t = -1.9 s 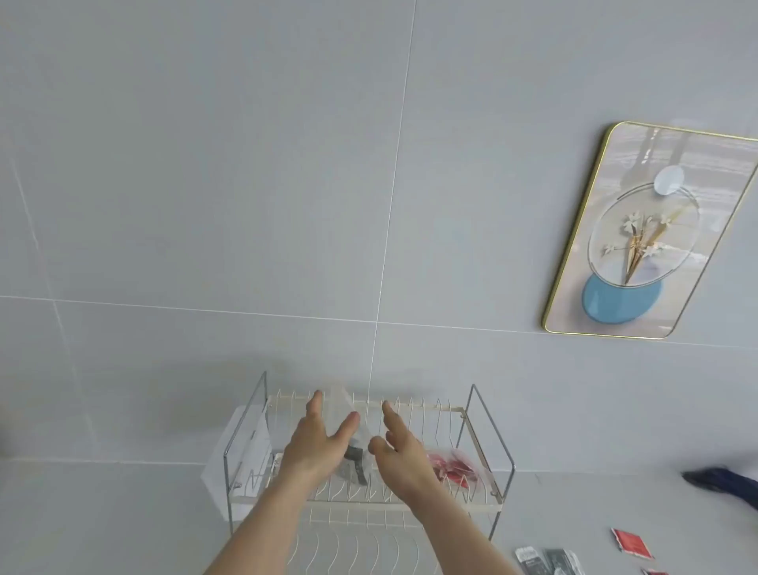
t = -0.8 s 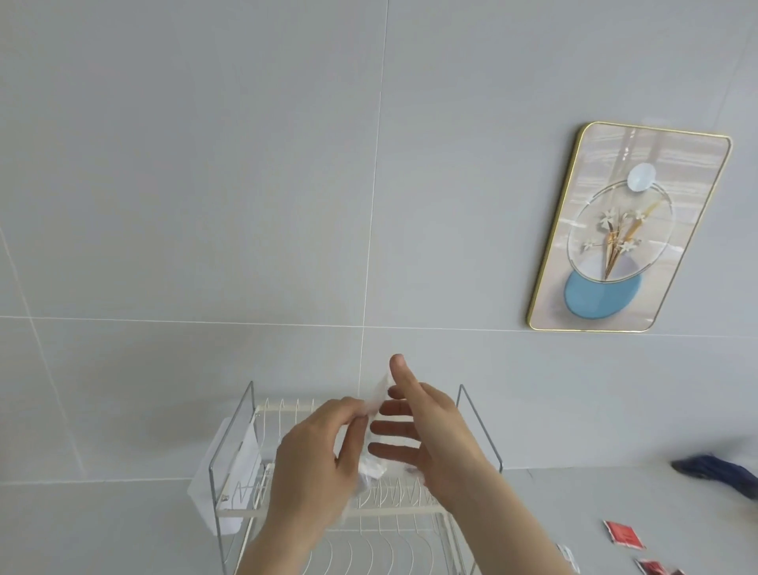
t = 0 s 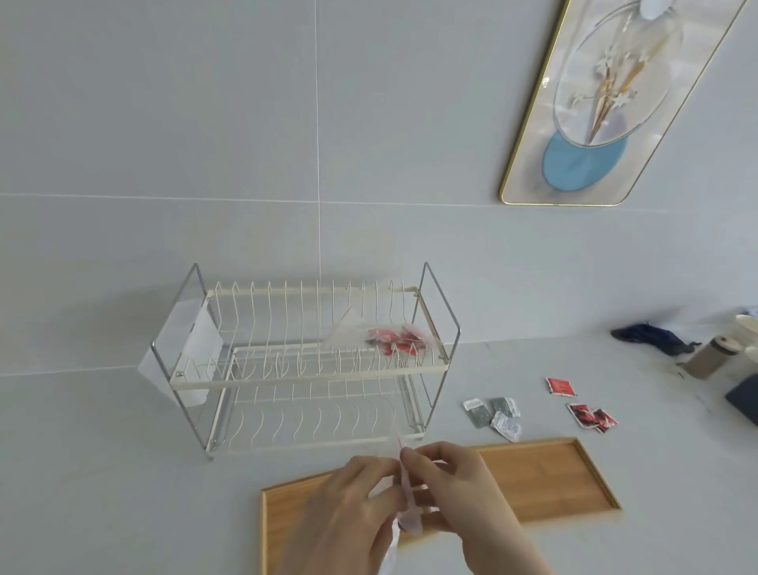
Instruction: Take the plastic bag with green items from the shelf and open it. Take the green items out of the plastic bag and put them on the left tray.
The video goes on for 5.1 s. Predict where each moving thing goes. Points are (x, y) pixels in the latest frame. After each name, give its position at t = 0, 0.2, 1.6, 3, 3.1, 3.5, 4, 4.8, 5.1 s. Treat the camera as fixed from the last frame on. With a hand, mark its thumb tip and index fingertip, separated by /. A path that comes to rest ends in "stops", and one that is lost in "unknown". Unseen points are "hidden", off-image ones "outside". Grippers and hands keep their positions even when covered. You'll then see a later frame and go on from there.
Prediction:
clear zip bag for green packets: (403, 504) (405, 507) (364, 513) (353, 437) (356, 444) (361, 458) (358, 466) (374, 451) (368, 438)
bunch of green packets: (390, 551) hidden (367, 537) (397, 461) (391, 469) (383, 461) (363, 490) (343, 518) (343, 518)
left hand: (394, 528)/(418, 511) (398, 557)/(411, 531) (341, 491)/(346, 490) (372, 470)/(354, 445) (351, 467)/(315, 438) (364, 487)/(353, 423) (360, 469)/(355, 463) (348, 475)/(351, 469) (352, 466)/(329, 441)
right hand: (398, 461)/(403, 479) (412, 482)/(403, 494) (395, 500)/(389, 510) (387, 479)/(383, 463) (402, 480)/(398, 464) (396, 458)/(396, 453) (381, 445)/(374, 439) (402, 412)/(405, 417) (424, 403)/(416, 412)

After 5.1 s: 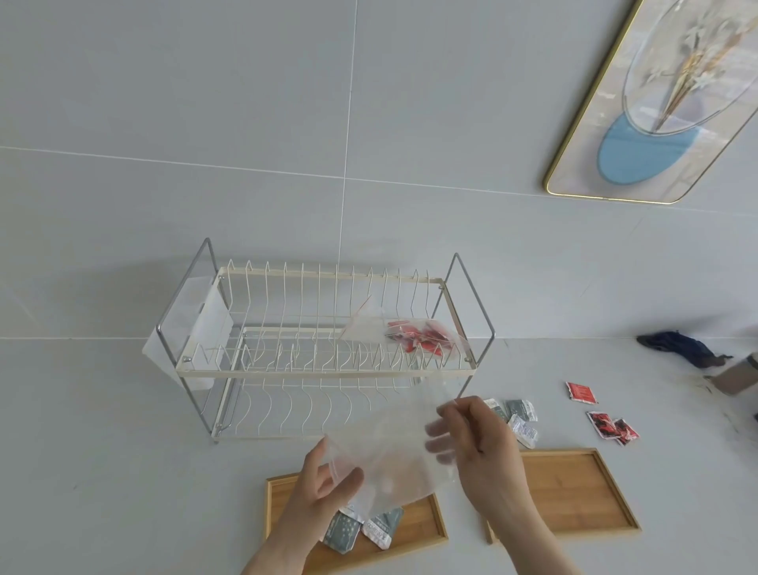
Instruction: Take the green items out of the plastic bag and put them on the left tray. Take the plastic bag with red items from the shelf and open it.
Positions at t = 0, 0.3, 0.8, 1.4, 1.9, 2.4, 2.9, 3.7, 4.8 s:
clear zip bag for green packets: (391, 451) (358, 465) (259, 517) (130, 552) (116, 566) hidden hidden hidden hidden
clear zip bag for red packets: (403, 333) (403, 333) (403, 333) (403, 333) (403, 333) (403, 333) (390, 330) (477, 481) (520, 507)
bunch of red packets: (420, 338) (420, 338) (420, 338) (420, 338) (420, 338) (420, 338) (402, 334) (479, 518) hidden
left hand: (368, 473)/(342, 439) (336, 492)/(325, 472) (200, 548)/(199, 546) outside (269, 482)/(271, 465) (407, 328)/(395, 295) (360, 317)/(362, 318) (492, 418)/(507, 403) (529, 497)/(528, 486)
right hand: (450, 412)/(441, 421) (413, 450)/(413, 447) (335, 500)/(337, 492) (215, 522)/(251, 465) (307, 504)/(308, 481) (421, 339)/(421, 296) (421, 334)/(413, 339) (519, 382)/(484, 415) (533, 498)/(529, 513)

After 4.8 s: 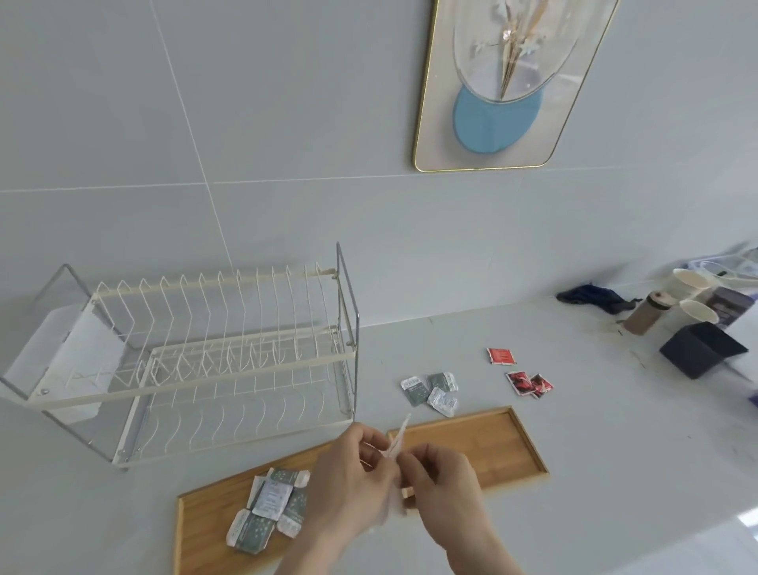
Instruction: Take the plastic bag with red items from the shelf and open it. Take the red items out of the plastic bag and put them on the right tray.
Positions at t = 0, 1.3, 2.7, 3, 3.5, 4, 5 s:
clear zip bag for red packets: (392, 474) (508, 360) (509, 405) (509, 398) (529, 372) (505, 389) (252, 510)
bunch of red packets: hidden (514, 396) (479, 437) (479, 439) (472, 439) stops
left hand: (390, 463)/(390, 454) (547, 386)/(537, 380) (489, 398)/(494, 399) (499, 413)/(488, 396) (528, 393)/(488, 372) (472, 392)/(463, 397) (183, 547)/(182, 537)
right hand: (404, 464)/(396, 479) (550, 411)/(526, 404) (540, 390)/(540, 387) (546, 380)/(545, 378) (582, 356)/(577, 352) (562, 378)/(561, 387) (325, 499)/(325, 498)

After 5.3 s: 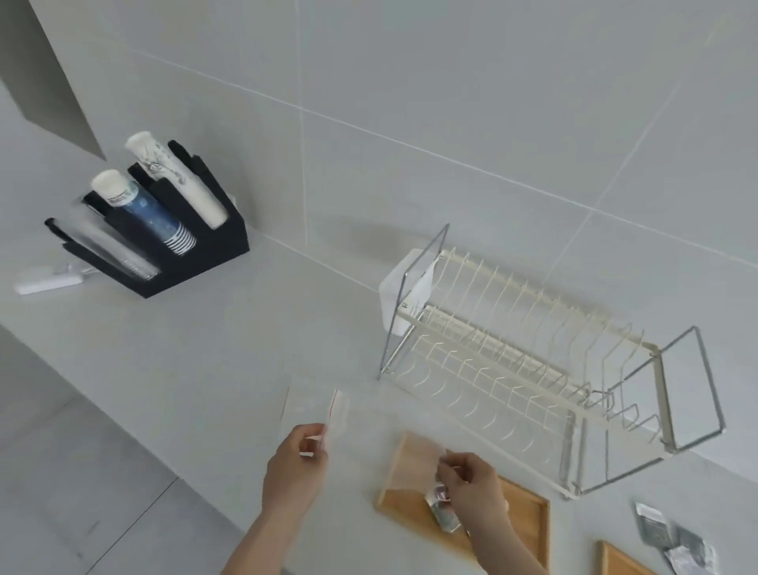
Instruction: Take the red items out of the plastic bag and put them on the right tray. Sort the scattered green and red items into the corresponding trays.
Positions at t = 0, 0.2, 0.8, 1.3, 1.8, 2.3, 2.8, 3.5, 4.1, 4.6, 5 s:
clear zip bag for red packets: (381, 445) (344, 424) (332, 402) (329, 409) stops
single green packet: (653, 525) (653, 525) (653, 525) (653, 525) (653, 525) (653, 525) (653, 525) (659, 531) (649, 546) (609, 536) (531, 517)
pair of green packets: (692, 552) (692, 552) (692, 552) (692, 552) (692, 552) (692, 552) (692, 552) (694, 543) (672, 546) (680, 539) (607, 551)
left hand: (323, 443)/(328, 431) (282, 433)/(274, 434) (281, 417)/(289, 397) (313, 419)/(306, 392) (440, 463)/(435, 412) (637, 571)/(627, 521) (718, 573)/(701, 530) (677, 539)/(680, 500) (667, 540)/(669, 533) (621, 529)/(628, 523) (538, 508)/(543, 503)
right hand: (443, 476)/(441, 473) (405, 443)/(403, 434) (356, 414)/(374, 393) (358, 436)/(379, 402) (465, 491)/(485, 453) outside outside (723, 556)/(726, 544) (696, 560)/(703, 533) (697, 554)/(698, 547) (628, 564)/(615, 562)

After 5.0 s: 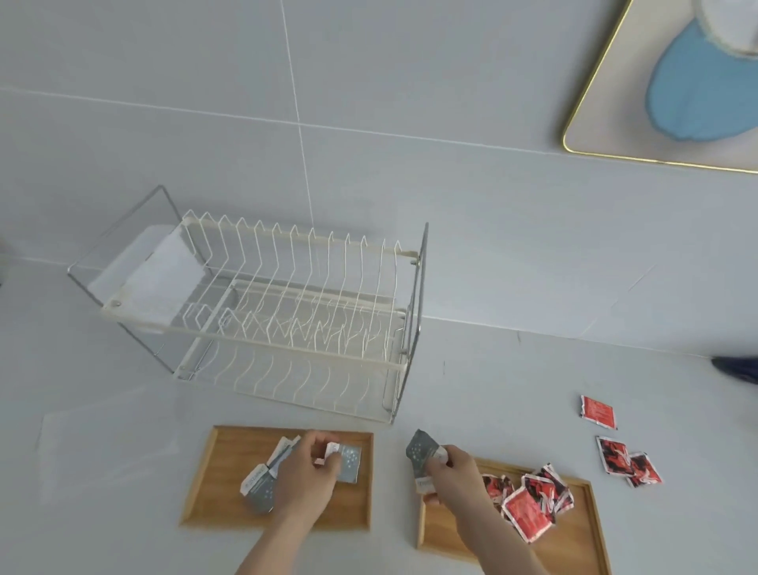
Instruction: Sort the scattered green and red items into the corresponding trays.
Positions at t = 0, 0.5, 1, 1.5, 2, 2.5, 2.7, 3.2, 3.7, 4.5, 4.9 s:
single green packet: (343, 461) (274, 451) stops
pair of green packets: (425, 456) (327, 467) (316, 464) stops
single red packet: (598, 411) (598, 411) (598, 411) (598, 411) (598, 411) (598, 411) (598, 411) (586, 430) (526, 440) (507, 498) (502, 496)
pair of red packets: (629, 462) (629, 462) (629, 462) (629, 462) (629, 462) (610, 452) (604, 451) (620, 461) (595, 468) (549, 510) (561, 535)
left hand: (335, 454)/(338, 448) (263, 448)/(258, 424) (273, 475)/(281, 443) (360, 468)/(367, 447) (566, 471)/(567, 458) (593, 434)/(591, 422) (607, 425)/(607, 407) (591, 435)/(599, 420) (542, 439)/(534, 421) (535, 535)/(534, 478) (551, 512)/(538, 453)
right hand: (429, 466)/(419, 469) (337, 473)/(348, 447) (306, 507)/(312, 463) (389, 483)/(387, 465) (630, 480)/(629, 477) (613, 449)/(646, 439) (609, 451)/(624, 427) (629, 467)/(634, 433) (597, 469)/(615, 440) (551, 548)/(543, 505) (564, 516)/(569, 467)

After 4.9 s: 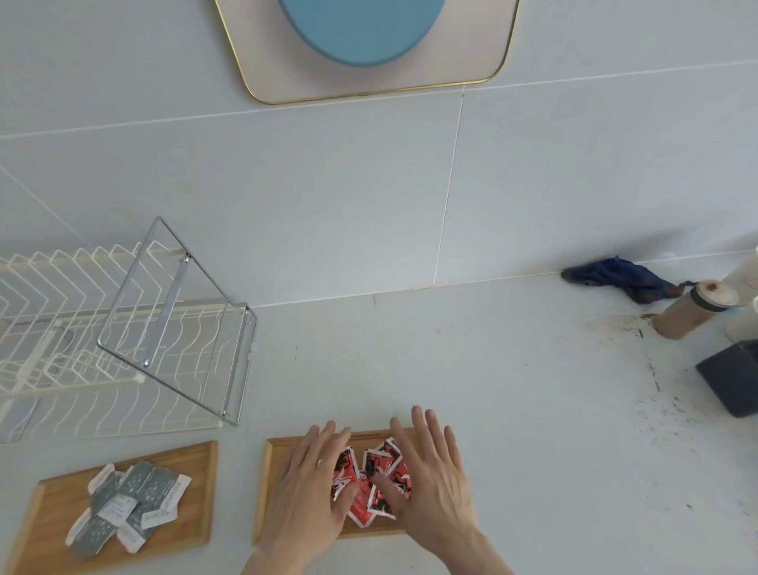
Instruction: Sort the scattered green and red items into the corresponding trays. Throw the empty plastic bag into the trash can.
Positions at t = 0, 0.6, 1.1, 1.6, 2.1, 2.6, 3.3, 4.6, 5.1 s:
clear zip bag for green packets: outside outside outside outside outside outside outside (73, 523) outside
clear zip bag for red packets: outside outside outside outside outside outside outside (73, 523) outside
left hand: (361, 473)/(347, 419) (339, 424)/(323, 366) (71, 513)/(67, 452) outside outside outside outside outside outside
right hand: (377, 473)/(393, 422) (359, 425)/(398, 375) (101, 509)/(162, 447) outside outside outside outside (125, 572)/(131, 542) outside

